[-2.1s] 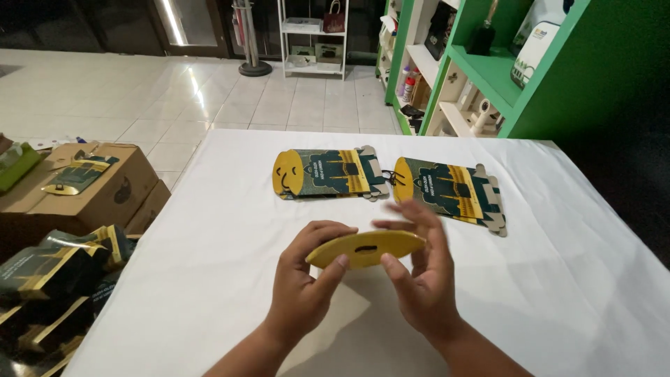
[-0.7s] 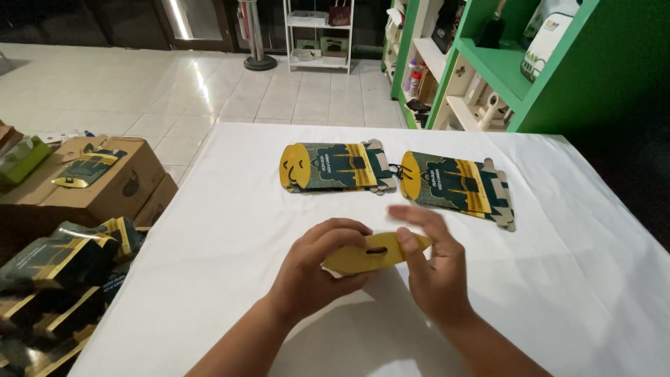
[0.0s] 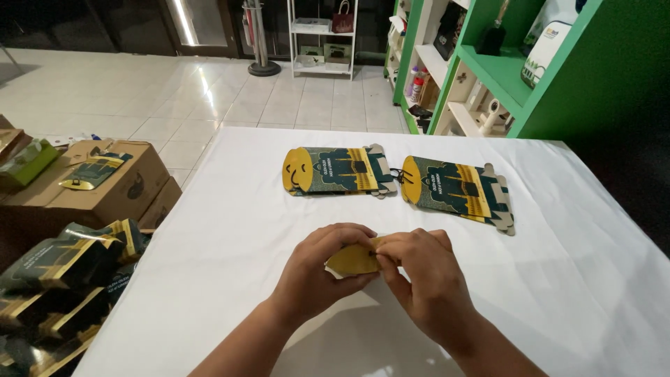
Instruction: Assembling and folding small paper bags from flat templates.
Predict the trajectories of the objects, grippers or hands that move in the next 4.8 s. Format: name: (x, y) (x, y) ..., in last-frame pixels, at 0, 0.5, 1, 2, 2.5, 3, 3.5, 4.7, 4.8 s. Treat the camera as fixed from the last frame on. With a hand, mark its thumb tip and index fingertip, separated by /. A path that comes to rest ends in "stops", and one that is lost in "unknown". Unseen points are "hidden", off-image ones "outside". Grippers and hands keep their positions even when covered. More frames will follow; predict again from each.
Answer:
green and gold paper gift bag: (368, 259) (377, 255) (358, 217) (357, 230) (370, 217) (308, 187) outside hidden hidden
left hand: (376, 272)/(369, 247) (367, 271)/(375, 241) (343, 245)/(336, 208) (365, 238)/(355, 212) (367, 254)/(348, 212) (308, 243)/(283, 195) outside (363, 246)/(359, 227) (362, 247)/(359, 227)
right hand: (381, 258)/(380, 258) (422, 296)/(431, 298) (414, 244)/(437, 206) (385, 247)/(374, 226) (393, 229)/(392, 215) (407, 307)/(377, 234) (393, 235)/(380, 243) (354, 217)/(358, 219) (346, 192)/(350, 184)

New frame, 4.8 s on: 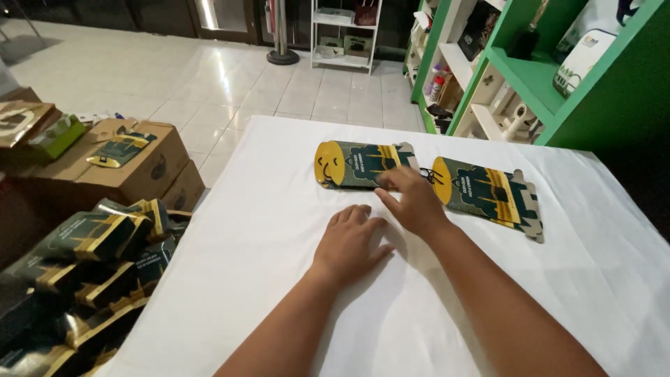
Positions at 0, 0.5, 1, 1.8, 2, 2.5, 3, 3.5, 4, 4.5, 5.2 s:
green and gold paper gift bag: (365, 164) (367, 165) (407, 184) (411, 220) (398, 223) (401, 235) (395, 230) (410, 228) (409, 232) (404, 233) (405, 218)
left hand: (389, 247)/(386, 226) (389, 246)/(384, 219) (337, 193)/(341, 190) (350, 209)/(362, 190) (378, 223)/(379, 209) (397, 250)/(382, 198) (406, 249)/(383, 204) (415, 262)/(377, 189) (388, 234)/(389, 223) (376, 224)/(380, 223) (398, 236)/(410, 213)
right hand: (375, 191)/(378, 183) (399, 161)/(396, 155) (440, 191)/(452, 180) (446, 232)/(445, 220) (430, 233)/(425, 223) (413, 261)/(426, 217) (430, 260)/(451, 207) (440, 239)/(442, 218) (429, 242)/(432, 219) (429, 245)/(445, 223) (416, 263)/(426, 244)

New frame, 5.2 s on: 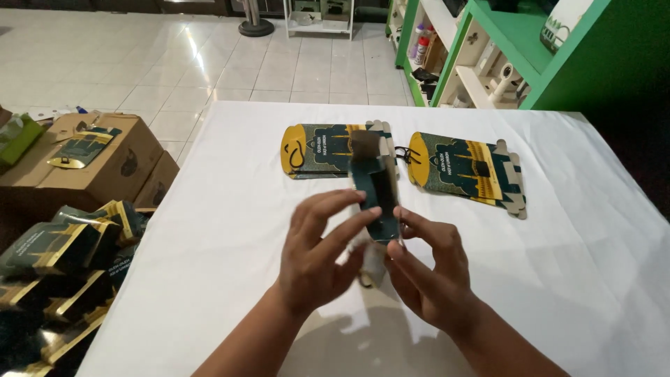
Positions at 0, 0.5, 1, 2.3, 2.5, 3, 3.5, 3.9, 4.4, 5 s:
green and gold paper gift bag: (375, 209) (395, 215) (390, 209) (392, 211) (383, 202) (402, 199) (389, 202) (389, 204) (387, 205) (395, 207)
left hand: (365, 233)/(374, 209) (388, 244)/(382, 213) (387, 250)/(376, 225) (364, 252)/(323, 174) (357, 227)/(334, 173) (384, 240)/(394, 220) (391, 243)/(401, 230) (396, 254)/(386, 231) (391, 252)/(380, 235) (369, 238)/(358, 219)
right hand: (387, 260)/(393, 244) (397, 246)/(425, 230) (391, 248)/(403, 225) (380, 257)/(418, 224) (413, 239)/(429, 212) (408, 241)/(404, 211) (405, 253)/(416, 242) (399, 249)/(404, 233) (395, 247)/(402, 234) (462, 217)/(454, 177)

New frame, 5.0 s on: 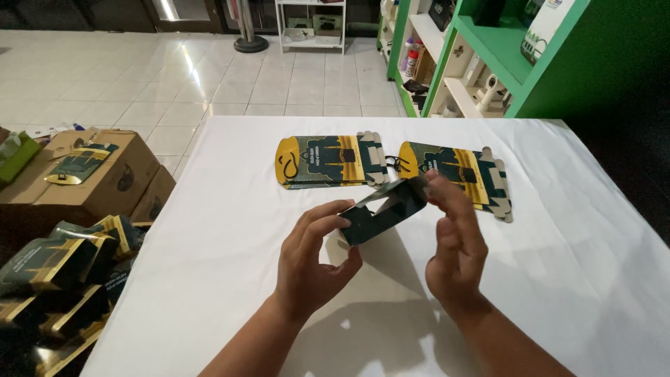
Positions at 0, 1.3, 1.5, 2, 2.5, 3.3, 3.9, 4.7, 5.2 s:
green and gold paper gift bag: (381, 213) (373, 223) (375, 225) (373, 225) (367, 224) (355, 227) (356, 227) (365, 222) (366, 232)
left hand: (358, 243)/(345, 224) (377, 256)/(359, 241) (381, 259)/(367, 238) (377, 253)/(366, 237) (353, 241)/(359, 206) (365, 249)/(359, 236) (362, 238)/(361, 222) (347, 230)/(307, 197) (378, 277)/(358, 230)
right hand: (443, 219)/(435, 183) (387, 237)/(388, 233) (384, 240)/(390, 243) (384, 244)/(389, 243) (389, 239)/(381, 214) (375, 248)/(371, 222) (380, 246)/(381, 226) (383, 253)/(410, 206) (397, 257)/(392, 203)

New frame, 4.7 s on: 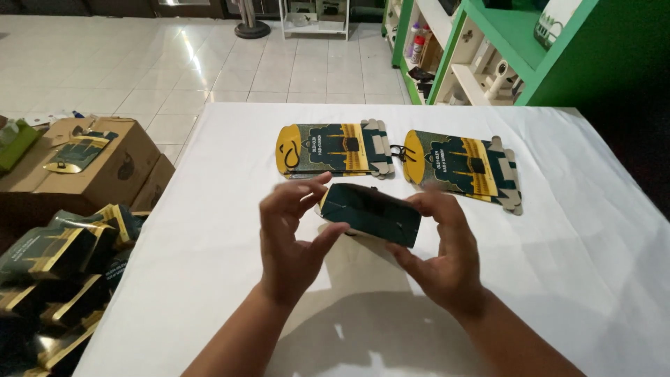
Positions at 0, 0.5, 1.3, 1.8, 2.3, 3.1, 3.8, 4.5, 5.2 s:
green and gold paper gift bag: (370, 215) (371, 225) (356, 228) (376, 233) (374, 231) (368, 223) (384, 228) (363, 210) (381, 198)
left hand: (350, 223)/(309, 187) (383, 272)/(362, 223) (377, 277)/(352, 224) (391, 286)/(375, 251) (385, 281)/(367, 241) (394, 267)/(360, 226) (381, 266)/(363, 222) (364, 235)/(331, 203) (365, 232)/(302, 172)
right hand: (388, 246)/(418, 197) (403, 251)/(399, 195) (383, 263)/(381, 209) (385, 253)/(397, 222) (387, 244)/(398, 216) (367, 286)/(401, 200) (402, 264)/(410, 225) (393, 233)/(432, 178) (408, 221)/(443, 177)

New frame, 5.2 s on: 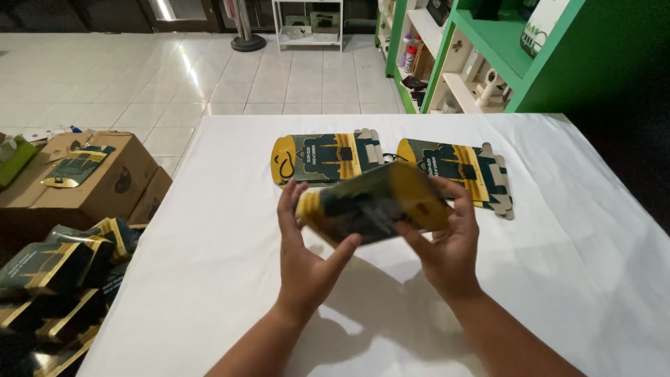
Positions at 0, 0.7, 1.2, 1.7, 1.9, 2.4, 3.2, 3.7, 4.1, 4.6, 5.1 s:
green and gold paper gift bag: (372, 205) (373, 238) (371, 241) (365, 238) (368, 235) (371, 235) (362, 225) (358, 245) (364, 234) (368, 239) (370, 242)
left hand: (356, 238)/(294, 181) (377, 277)/(349, 203) (380, 279)/(360, 212) (376, 274)/(340, 202) (367, 261)/(350, 238) (354, 244)/(360, 226) (359, 272)/(337, 211) (359, 256)/(366, 219) (349, 239)/(347, 224) (340, 238)/(351, 232) (339, 230)/(354, 240)
right hand: (398, 227)/(431, 183) (421, 250)/(403, 217) (422, 244)/(415, 241) (399, 240)/(401, 224) (397, 236)/(398, 211) (396, 236)/(385, 220) (381, 265)/(401, 216) (388, 254)/(385, 221) (390, 243)/(418, 190) (403, 226)/(381, 219) (387, 228)/(376, 227)

